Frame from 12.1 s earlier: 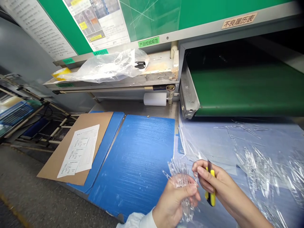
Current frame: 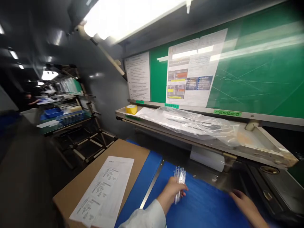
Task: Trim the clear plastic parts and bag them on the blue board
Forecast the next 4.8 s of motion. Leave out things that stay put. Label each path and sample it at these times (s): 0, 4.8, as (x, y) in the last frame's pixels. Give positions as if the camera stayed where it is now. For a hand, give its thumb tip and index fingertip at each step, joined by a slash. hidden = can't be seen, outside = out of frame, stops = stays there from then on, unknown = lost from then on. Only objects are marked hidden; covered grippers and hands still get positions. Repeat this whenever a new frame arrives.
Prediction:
bunch of clear plastic parts: (179, 182) outside
left hand: (186, 183)/(187, 185) outside

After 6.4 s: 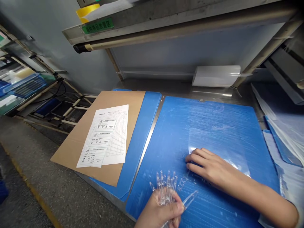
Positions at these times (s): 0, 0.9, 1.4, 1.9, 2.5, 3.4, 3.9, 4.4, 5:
bunch of clear plastic parts: (167, 193) (150, 192) (173, 186) (170, 178) (200, 190) (186, 179) (190, 180) (168, 166) (206, 194)
clear plastic stick: hidden (196, 184) (209, 184) (220, 184) (217, 171) stops
clear plastic stick: hidden hidden hidden (185, 175) (228, 203) (221, 181) (222, 173) stops
clear plastic stick: hidden hidden hidden hidden hidden hidden (218, 194) (220, 180) (220, 180)
left hand: (185, 202)/(179, 205) (176, 206)/(172, 200) (195, 186)/(189, 194) (187, 172)/(182, 176) (228, 216)/(216, 208) (207, 183)/(194, 173) (214, 184)/(203, 183) (177, 158)/(171, 156) (231, 216)/(216, 208)
right hand: (192, 168)/(189, 171) (212, 192)/(209, 199) unknown

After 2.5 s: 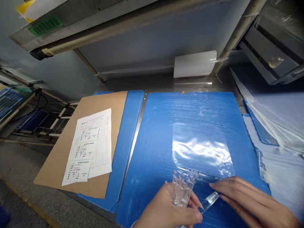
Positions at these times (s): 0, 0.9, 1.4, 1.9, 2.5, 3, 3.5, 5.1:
bunch of clear plastic parts: (182, 191) (169, 183) (172, 183) (148, 172) (190, 193) (166, 176) (157, 172) (169, 181)
clear plastic stick: (207, 203) (202, 179) (201, 175) stops
clear plastic stick: hidden hidden (200, 196) (202, 180) stops
left hand: (207, 217)/(198, 208) (186, 185)/(177, 173) (192, 185)/(185, 183) (157, 162)/(153, 159) (212, 215)/(200, 205) (184, 178)/(179, 179) (171, 164)/(166, 168) (187, 182)/(184, 187)
right hand: (226, 202)/(211, 187) (222, 185)/(213, 168) (212, 187)/(208, 187) unknown

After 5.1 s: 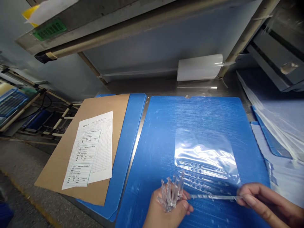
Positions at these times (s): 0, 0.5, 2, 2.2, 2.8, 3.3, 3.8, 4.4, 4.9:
bunch of clear plastic parts: (171, 194) (144, 187) (177, 188) (177, 183) (161, 168) (184, 178) (157, 163) (180, 179) hidden
clear plastic stick: (213, 198) (205, 195) (207, 195) (207, 195) (207, 195) (207, 195) (207, 195) (207, 195) hidden
left hand: (191, 197)/(186, 200) (164, 183)/(159, 187) (195, 185)/(193, 188) (193, 182)/(191, 185) (174, 161)/(172, 158) (203, 180)/(195, 185) (172, 154)/(171, 162) (188, 181)/(191, 185) (193, 191)/(202, 196)

